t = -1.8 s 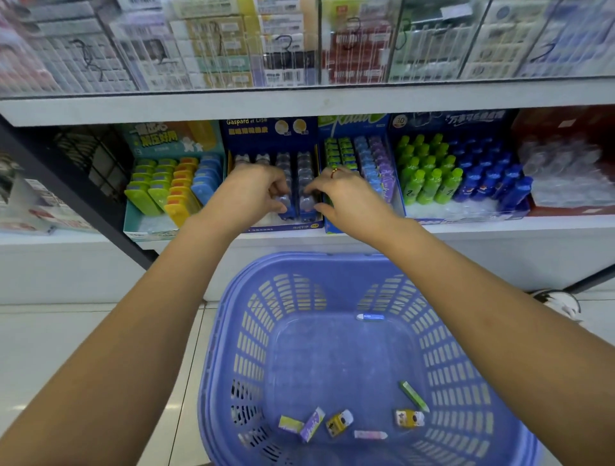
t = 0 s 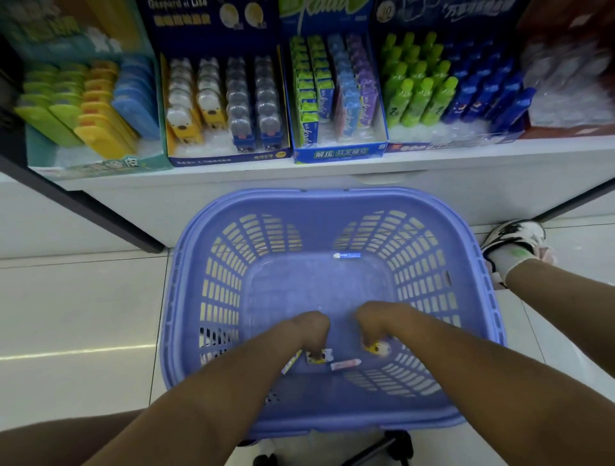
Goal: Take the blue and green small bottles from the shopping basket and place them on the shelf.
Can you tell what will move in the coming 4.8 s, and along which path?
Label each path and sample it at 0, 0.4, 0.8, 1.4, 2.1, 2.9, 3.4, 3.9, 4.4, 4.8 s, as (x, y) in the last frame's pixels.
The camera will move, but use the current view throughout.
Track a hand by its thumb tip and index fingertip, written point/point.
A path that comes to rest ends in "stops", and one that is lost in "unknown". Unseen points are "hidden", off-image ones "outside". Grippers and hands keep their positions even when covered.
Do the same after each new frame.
yellow and white cartoon eraser: (319, 356) (328, 336) (258, 202) (141, 122) (182, 137) stops
yellow and white cartoon eraser: (377, 347) (365, 262) (288, 117) (215, 121) stops
purple and yellow Kada eraser: (292, 361) (292, 361) (292, 361) (292, 361) (292, 361) (290, 356) (326, 323) (341, 243) (380, 105) (369, 119)
purple and yellow Kada eraser: (270, 360) (270, 360) (270, 360) (270, 360) (270, 360) (270, 360) (281, 370) (314, 261) (302, 189) (328, 177)
left hand: (317, 352)/(315, 341) (327, 337)/(318, 334) (262, 201)/(272, 182) (162, 126)/(141, 109) (180, 141)/(179, 123) (265, 356)/(265, 346) (272, 371)/(267, 357) (308, 259)/(310, 269) (304, 177)/(303, 181) (330, 185)/(334, 170)
right hand: (369, 341)/(366, 336) (360, 251)/(361, 257) (286, 121)/(271, 100) (214, 110)/(208, 99) (207, 130)/(205, 114) (304, 354)/(291, 338) (326, 325)/(325, 316) (342, 238)/(338, 234) (382, 101)/(388, 88) (369, 117)/(376, 102)

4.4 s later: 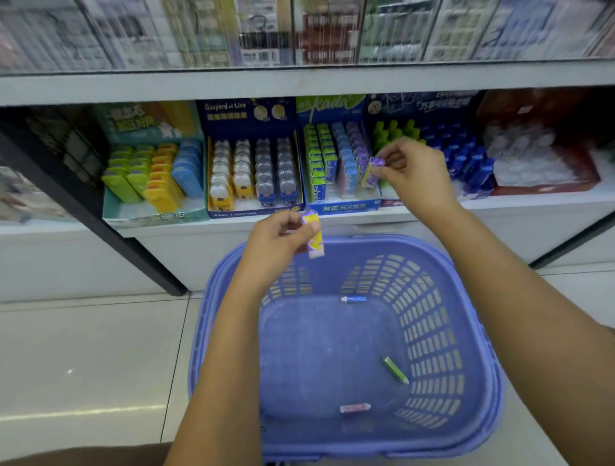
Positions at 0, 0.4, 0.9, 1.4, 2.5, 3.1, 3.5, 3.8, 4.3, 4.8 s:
purple and yellow Kada eraser: (313, 234) (334, 225) (362, 201) (368, 185) stops
green and blue Kada eraser: (396, 370) (396, 370) (396, 370) (396, 370) (392, 366) (369, 245) (339, 165) (332, 170) stops
pink and light blue Kada eraser: (355, 408) (355, 408) (355, 408) (355, 408) (356, 407) (343, 290) (311, 224) (313, 226) (314, 213) (357, 175)
left hand: (315, 225)/(314, 228) (336, 231)/(338, 219) (363, 214)/(355, 201) (355, 234)/(349, 193) (369, 403)/(348, 398) (346, 284)/(346, 293) (316, 217)/(312, 230) (319, 221)/(315, 228) (327, 213)/(319, 218) (360, 226)/(346, 190)
right hand: (374, 169)/(378, 160) (366, 180)/(370, 169) (354, 192)/(358, 193) (368, 184)/(369, 174) (381, 341)/(384, 335) (374, 250)/(372, 242) (340, 160)/(343, 146) (328, 165)/(326, 152) (316, 168)/(335, 165) (358, 170)/(360, 158)

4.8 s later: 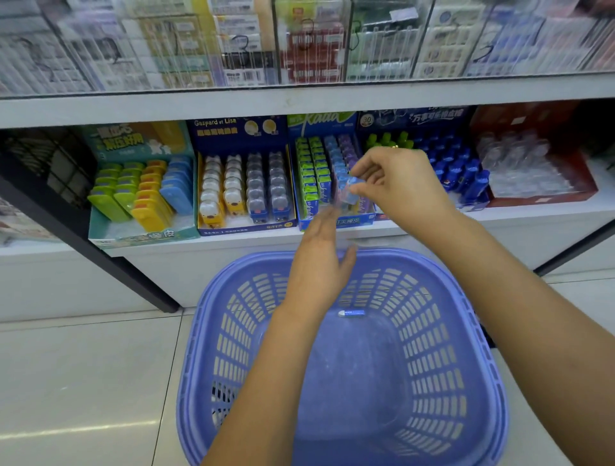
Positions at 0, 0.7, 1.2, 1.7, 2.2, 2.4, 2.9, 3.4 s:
pink and light blue Kada eraser: (350, 190) (343, 198) (345, 203) stops
green and blue Kada eraser: (352, 312) (352, 312) (352, 312) (346, 326) (338, 312) (345, 292) (362, 178) (326, 188)
left hand: (353, 242)/(339, 205) (344, 249)/(342, 222) (305, 316)/(294, 335) (312, 340)/(306, 337) (333, 312)/(333, 321) (339, 296)/(341, 300) (309, 199)/(309, 174) (317, 230)/(313, 181)
right hand: (350, 185)/(352, 174) (341, 198)/(340, 183) (359, 314)/(352, 299) (359, 329)/(353, 314) (332, 319)/(336, 311) (339, 302)/(339, 287) (368, 177)/(374, 168) (320, 179)/(318, 168)

